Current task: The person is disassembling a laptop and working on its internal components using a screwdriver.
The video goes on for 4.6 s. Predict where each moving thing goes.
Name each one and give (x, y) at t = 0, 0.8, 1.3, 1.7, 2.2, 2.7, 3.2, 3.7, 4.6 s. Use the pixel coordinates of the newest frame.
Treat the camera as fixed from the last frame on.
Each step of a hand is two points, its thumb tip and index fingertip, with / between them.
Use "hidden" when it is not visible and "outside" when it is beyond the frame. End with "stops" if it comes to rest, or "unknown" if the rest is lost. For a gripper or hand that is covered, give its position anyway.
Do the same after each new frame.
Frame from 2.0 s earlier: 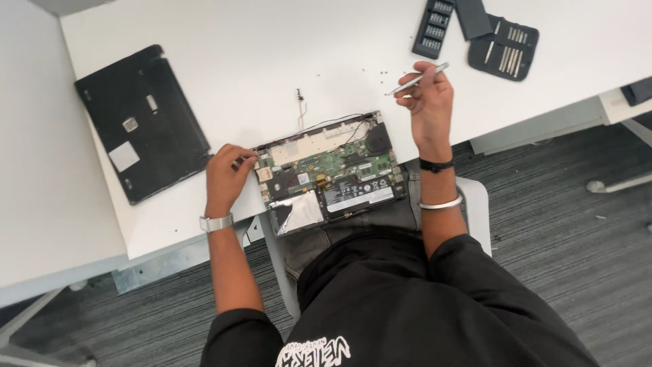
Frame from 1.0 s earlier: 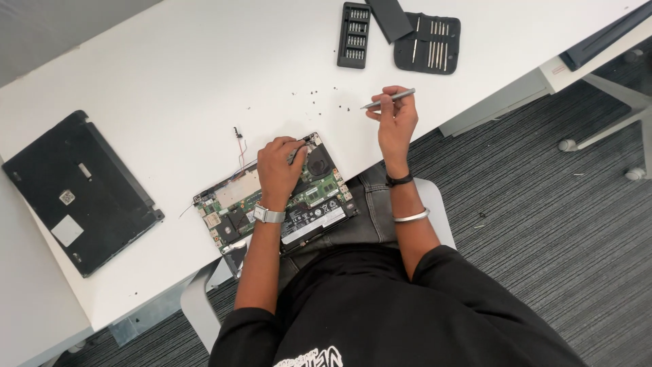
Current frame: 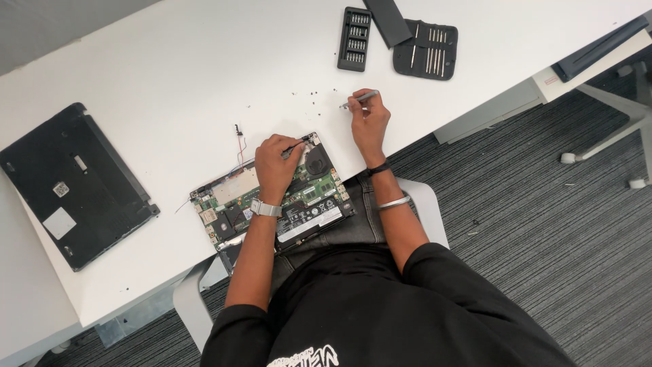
silver precision screwdriver: (361, 99) (334, 129) (333, 129) (333, 129) (331, 129) (329, 128) (330, 128) (331, 133) (316, 140)
right hand: (351, 99)/(354, 96) (326, 129)/(328, 126) (324, 130)/(327, 126) (324, 129)/(327, 126) (325, 127)/(325, 125) (324, 127)/(323, 125) (324, 128)/(325, 124) (319, 133)/(324, 130) (308, 139)/(314, 136)

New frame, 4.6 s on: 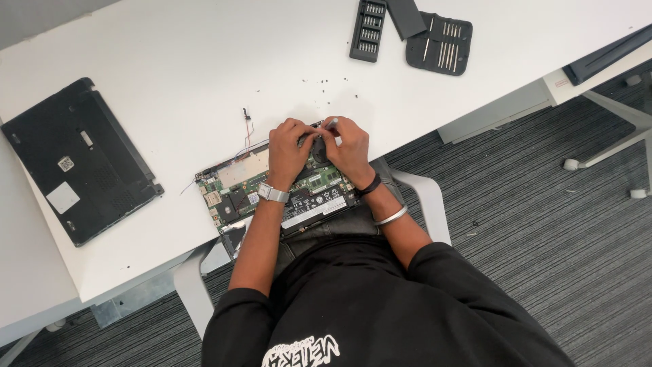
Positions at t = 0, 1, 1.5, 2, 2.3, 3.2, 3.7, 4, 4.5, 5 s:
silver precision screwdriver: (327, 127) (322, 125) (319, 125) (322, 122) (319, 120) (372, 73) (352, 75) (349, 77) (350, 75) (338, 92)
left hand: (315, 135)/(313, 132) (317, 127)/(321, 120) (321, 135)/(324, 118) (322, 131)/(322, 120) (313, 124)/(315, 120) (315, 133)/(311, 127) (320, 138)/(319, 134) (322, 138)/(319, 132) (318, 135)/(317, 130) (318, 119)/(312, 103)
right hand: (319, 127)/(325, 124) (322, 120)/(320, 116) (315, 126)/(322, 120) (317, 126)/(319, 119) (315, 124)/(319, 117) (363, 73)/(365, 69) (344, 78)/(344, 74) (341, 81)/(341, 77) (341, 79)/(342, 76) (336, 88)/(331, 90)

